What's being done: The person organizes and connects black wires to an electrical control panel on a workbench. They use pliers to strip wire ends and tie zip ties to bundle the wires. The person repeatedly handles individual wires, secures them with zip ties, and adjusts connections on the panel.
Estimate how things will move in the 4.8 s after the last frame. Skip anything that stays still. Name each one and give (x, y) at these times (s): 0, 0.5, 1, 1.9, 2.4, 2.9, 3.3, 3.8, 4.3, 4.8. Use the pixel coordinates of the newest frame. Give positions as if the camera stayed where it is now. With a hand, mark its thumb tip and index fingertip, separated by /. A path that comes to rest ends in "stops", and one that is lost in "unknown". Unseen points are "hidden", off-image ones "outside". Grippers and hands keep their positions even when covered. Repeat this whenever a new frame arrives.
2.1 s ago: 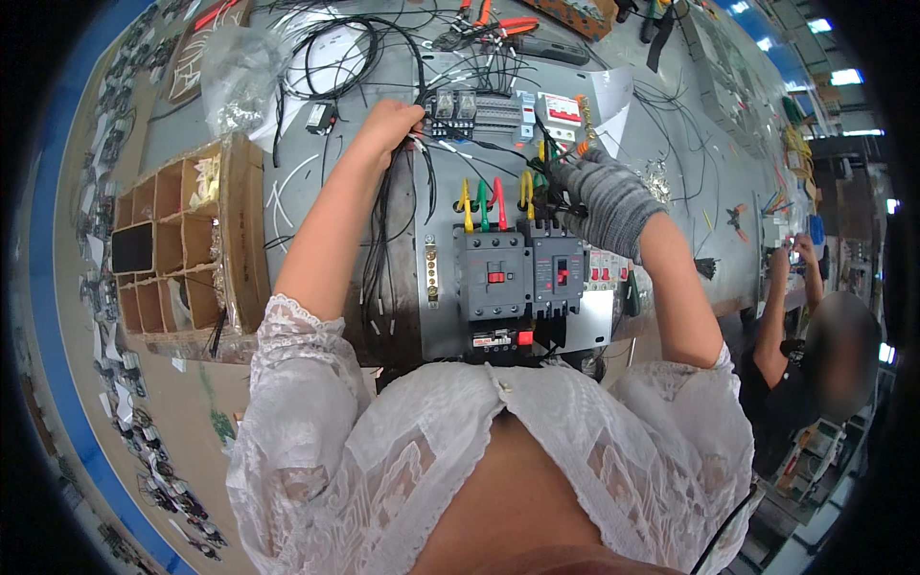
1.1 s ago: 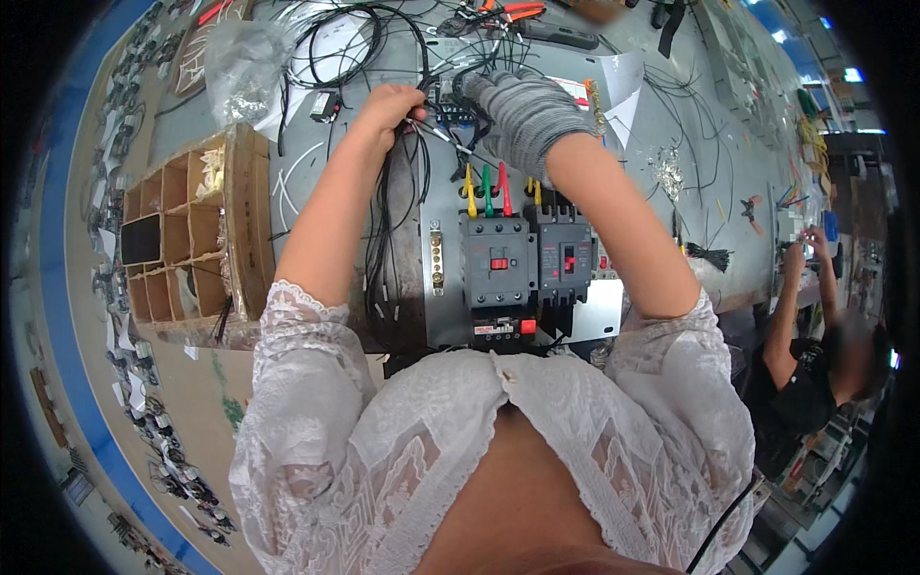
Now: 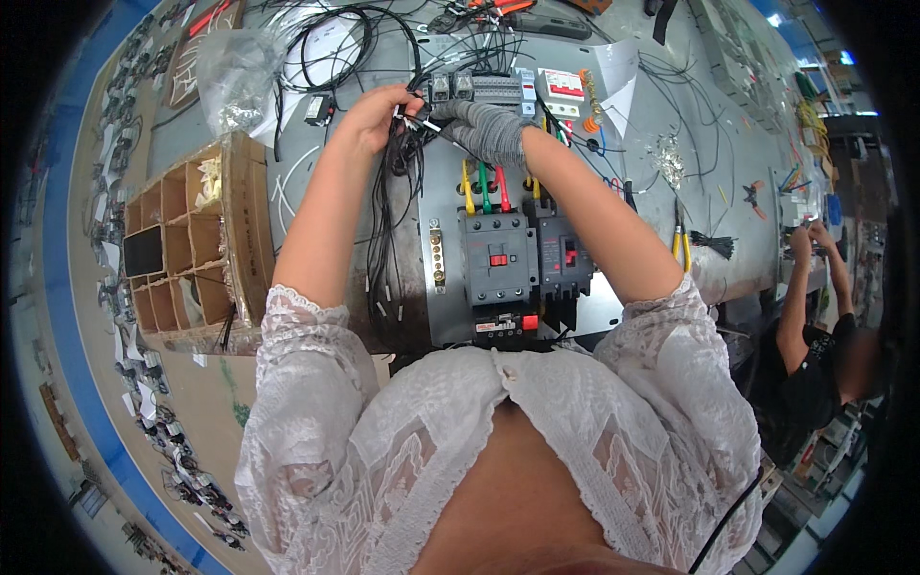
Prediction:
black spiral cable wrap: (414, 124) (386, 136) (366, 132) (377, 97) (349, 77) (345, 74) (445, 70) (621, 206) (526, 128) (583, 225)
left hand: (411, 97)/(412, 89) (401, 90)/(412, 87) (403, 116)/(416, 98) (389, 72)/(376, 70) (345, 25)/(348, 13) outside outside (414, 102)/(424, 107) stops
right hand: (446, 137)/(432, 130) (425, 143)/(425, 148) (425, 146)/(415, 150) (415, 88)/(417, 79) (407, 64)/(397, 48) (361, 48)/(358, 11) (522, 44)/(491, 28) (562, 138)/(551, 135) (568, 161)/(565, 154) (554, 167)/(573, 181)

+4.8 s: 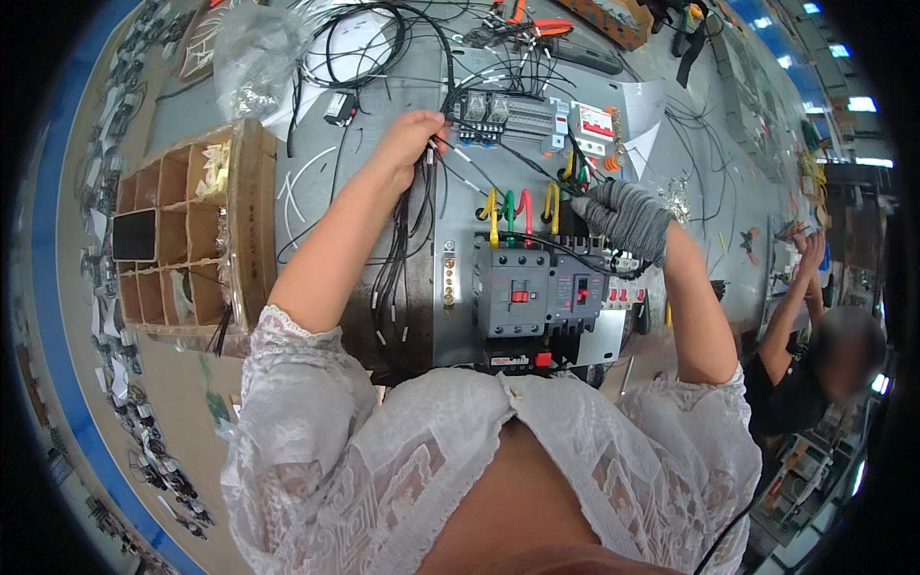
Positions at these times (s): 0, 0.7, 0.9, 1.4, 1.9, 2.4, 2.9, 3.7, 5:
black spiral cable wrap: (597, 264) (555, 197) (518, 180) (503, 153) (372, 110) (585, 38) (631, 227) (475, 149) hidden
left hand: (443, 114)/(447, 123) (449, 121)/(450, 122) (442, 121)/(448, 122) (418, 114)/(413, 112) (366, 36)/(350, 40) unknown
right hand: (577, 205)/(591, 220) (569, 145)/(556, 132) (542, 128)/(529, 112) (445, 106)/(438, 100) (382, 82)/(372, 42) unknown

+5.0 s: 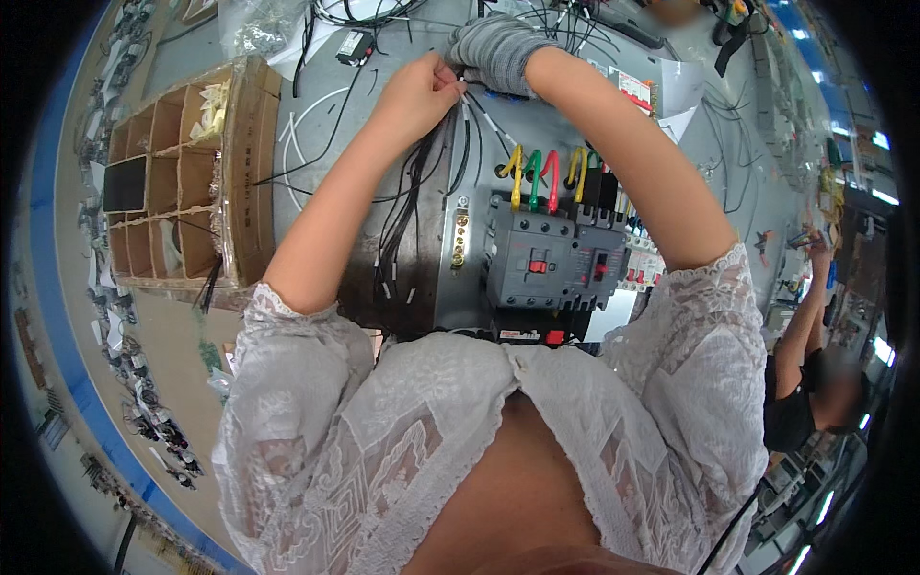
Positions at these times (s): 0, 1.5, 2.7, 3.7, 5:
left hand: (455, 85)/(444, 81) (284, 285)/(282, 302) (456, 76)/(463, 86) (464, 76)/(473, 85) (456, 80)/(450, 84)
right hand: (473, 71)/(461, 62) (458, 68)/(451, 58) (487, 73)/(479, 61) (518, 107)/(505, 101) (457, 84)/(460, 107)

